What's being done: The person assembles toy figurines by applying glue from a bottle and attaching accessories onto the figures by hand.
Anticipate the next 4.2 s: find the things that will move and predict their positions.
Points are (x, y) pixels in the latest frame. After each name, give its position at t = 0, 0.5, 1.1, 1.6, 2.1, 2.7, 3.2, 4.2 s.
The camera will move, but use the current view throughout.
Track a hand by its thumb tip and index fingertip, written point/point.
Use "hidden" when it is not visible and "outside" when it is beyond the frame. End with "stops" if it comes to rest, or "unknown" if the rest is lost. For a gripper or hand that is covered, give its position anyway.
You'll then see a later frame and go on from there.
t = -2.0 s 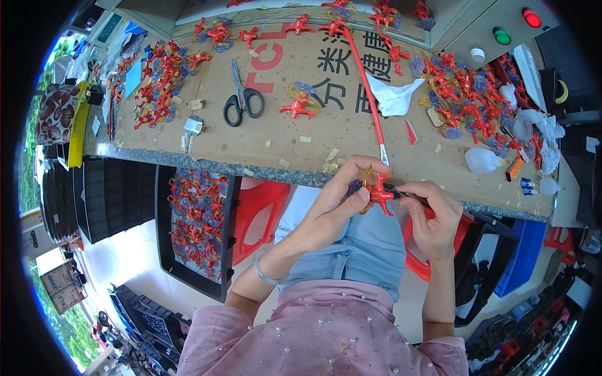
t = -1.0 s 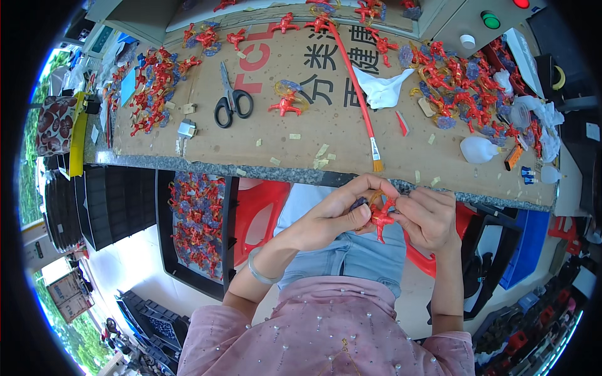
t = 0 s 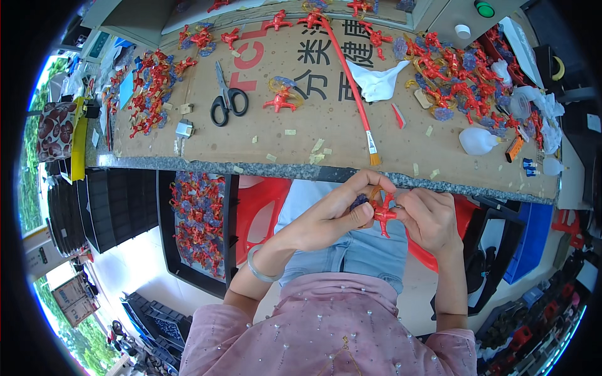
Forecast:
red toy figurine with yellow and purple parts: (380, 212) (380, 215) (375, 221) (373, 221) (375, 220) (377, 224) (375, 206) (376, 203)
black and silver craft knife: (396, 208) (397, 209) (392, 218) (391, 221) (393, 219) (396, 229) (407, 205) (396, 207)
left hand: (376, 208)/(392, 191) (378, 211)/(393, 194) (374, 221)/(391, 202) (370, 228)/(389, 207) (373, 230)/(391, 204) (374, 235)/(393, 212) (371, 216)/(378, 187) (373, 213)/(379, 183)
right hand: (389, 211)/(407, 207) (388, 215)/(405, 210) (383, 226)/(405, 221) (382, 229)/(406, 225) (384, 226)/(407, 221) (388, 231)/(408, 226) (405, 212)/(399, 187) (404, 212)/(396, 200)

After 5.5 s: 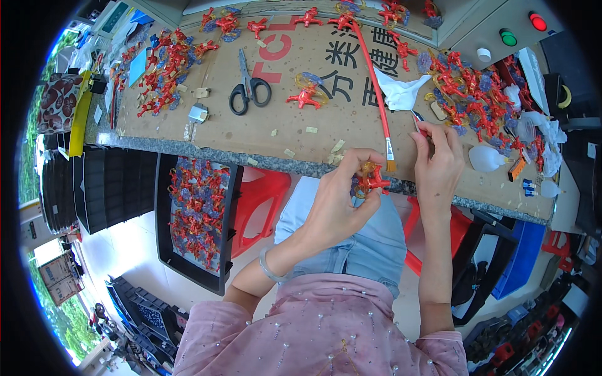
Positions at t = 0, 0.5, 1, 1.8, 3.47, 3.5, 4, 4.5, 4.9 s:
red toy figurine with yellow and purple parts: (371, 180) (374, 185) (381, 190) (384, 192) (382, 213) (381, 213) (379, 209) (372, 212) (367, 201)
black and silver craft knife: (420, 120) (441, 144) stops
small red sandpaper piece: (420, 130) (424, 162) (417, 177) (406, 195) (397, 219) (396, 218) (397, 202) (401, 188) (424, 140)
left hand: (376, 191)/(377, 159) (375, 195)/(380, 180) (387, 200)/(379, 189) (389, 202)/(382, 190) (382, 225)/(385, 214) (382, 226)/(386, 214) (383, 225)/(382, 214) (378, 226)/(381, 214) (374, 217)/(379, 204)
right hand: (421, 134)/(425, 127) (432, 164)/(430, 153) (419, 181)/(417, 175) (406, 199)/(409, 190) (405, 213)/(411, 207) (405, 212)/(411, 205) (401, 207)/(408, 201) (406, 189)/(409, 185) (432, 137)/(442, 126)

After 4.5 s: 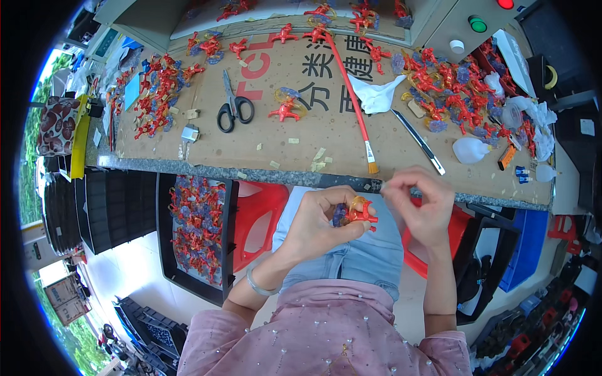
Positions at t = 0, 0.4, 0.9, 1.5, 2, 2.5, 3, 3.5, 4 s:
red toy figurine with yellow and purple parts: (357, 213) (352, 204) (347, 190) (360, 196) (359, 200) (356, 200) (372, 203) (387, 188) (402, 174)
small red sandpaper piece: (384, 188) (404, 139) stops
red-handled paintbrush: (355, 99) (355, 99) (361, 95) (472, 155) (481, 162) (368, 97) stops
left hand: (365, 227)/(367, 215) (359, 218)/(363, 206) (344, 203)/(355, 186) (357, 209)/(366, 194) (359, 214)/(368, 195) (359, 213)/(369, 192) (371, 215)/(383, 200) (388, 198)/(394, 186) (408, 181)/(403, 171)
right hand: (389, 189)/(391, 185) (412, 135)/(421, 123) (387, 143)/(391, 128) (397, 179)/(403, 165) (400, 182)/(405, 170) (382, 144)/(385, 125) (565, 139)/(563, 134) (555, 93)/(555, 103) (556, 99)/(555, 98)

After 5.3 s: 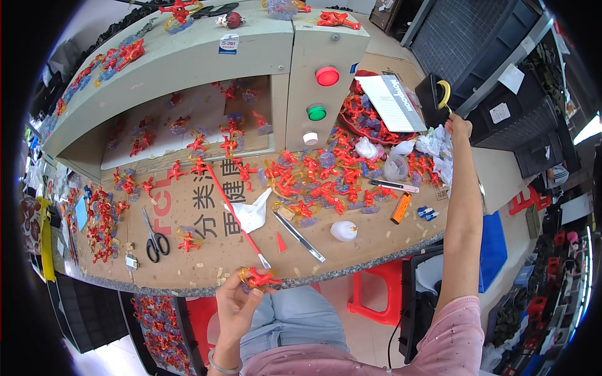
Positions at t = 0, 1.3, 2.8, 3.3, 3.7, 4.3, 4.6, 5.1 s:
red toy figurine with yellow and purple parts: (258, 280) (259, 285) (234, 298) (241, 303) (240, 303) (236, 307) (181, 287) (118, 219)
left hand: (262, 288)/(262, 272) (260, 295)/(255, 281) (237, 306)/(230, 296) (239, 311)/(231, 304) (245, 312)/(230, 299) (241, 316)/(221, 298) (190, 294)/(171, 279) (126, 229)/(116, 221)
right hand: (449, 113)/(449, 118) (278, 284)/(276, 281) (247, 296)/(243, 293) (252, 302)/(249, 295) (253, 291)/(252, 285) (248, 317)/(237, 301) (277, 295)/(264, 283) (265, 305)/(255, 298)

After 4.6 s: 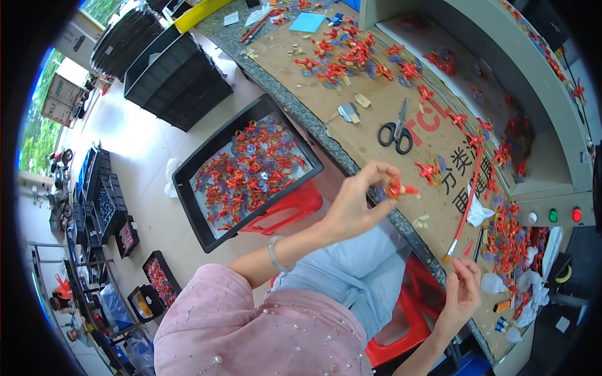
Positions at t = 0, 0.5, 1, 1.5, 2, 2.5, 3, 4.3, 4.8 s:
red toy figurine with yellow and purple parts: (394, 189) (372, 71) hidden hidden hidden hidden hidden hidden hidden
red toy figurine with yellow and purple parts: hidden hidden hidden hidden hidden (460, 87) (435, 248) (432, 275) (428, 275)
left hand: (391, 202)/(395, 175) (370, 86)/(368, 70) (387, 64)/(390, 48) (402, 16)/(408, 5) (447, 29)/(449, 22) (456, 72)/(459, 60) (421, 225)/(434, 215) (426, 281)/(430, 272) (425, 279)/(427, 271)
right hand: (448, 278)/(454, 262) (435, 276)/(440, 265) (369, 264)/(377, 248) (368, 233)/(370, 217) (375, 231)/(376, 218) (377, 248)/(375, 239) (429, 259)/(454, 248) (439, 279)/(445, 269) (432, 281)/(438, 273)

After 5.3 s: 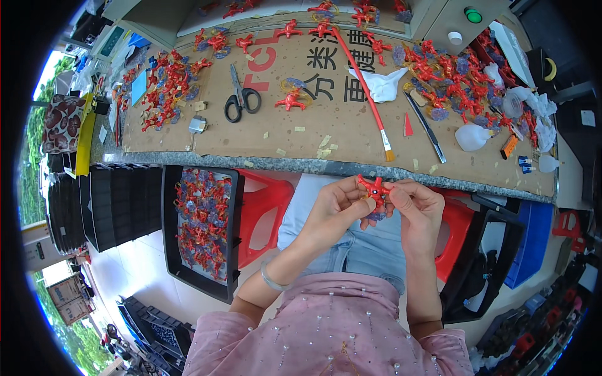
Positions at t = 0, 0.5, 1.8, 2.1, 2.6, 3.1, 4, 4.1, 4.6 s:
red toy figurine with yellow and purple parts: (376, 194) (365, 189) (362, 205) (364, 207) (365, 202) (362, 199) (355, 194) (357, 196) (360, 198)
black and silver craft knife: (426, 127) (426, 127) (426, 127) (426, 127) (426, 127) (426, 127) (414, 109) (415, 110) (393, 189)
red-handled paintbrush: (368, 92) (368, 92) (432, 88) (452, 102) (443, 103) (421, 83) (360, 89) stops
left hand: (374, 202)/(381, 193) (362, 199)/(356, 167) (351, 207)/(360, 212) (358, 218)/(362, 215) (360, 214)/(366, 208) (358, 211)/(366, 199) (353, 197)/(357, 190) (354, 197)/(359, 191) (357, 198)/(363, 196)
right hand: (391, 192)/(387, 184) (392, 163)/(394, 158) (379, 167)/(383, 160) (388, 163)/(392, 157) (374, 167)/(378, 161) (383, 149)/(385, 140) (423, 120)/(430, 115) (423, 123)/(429, 118) (409, 191)/(398, 176)

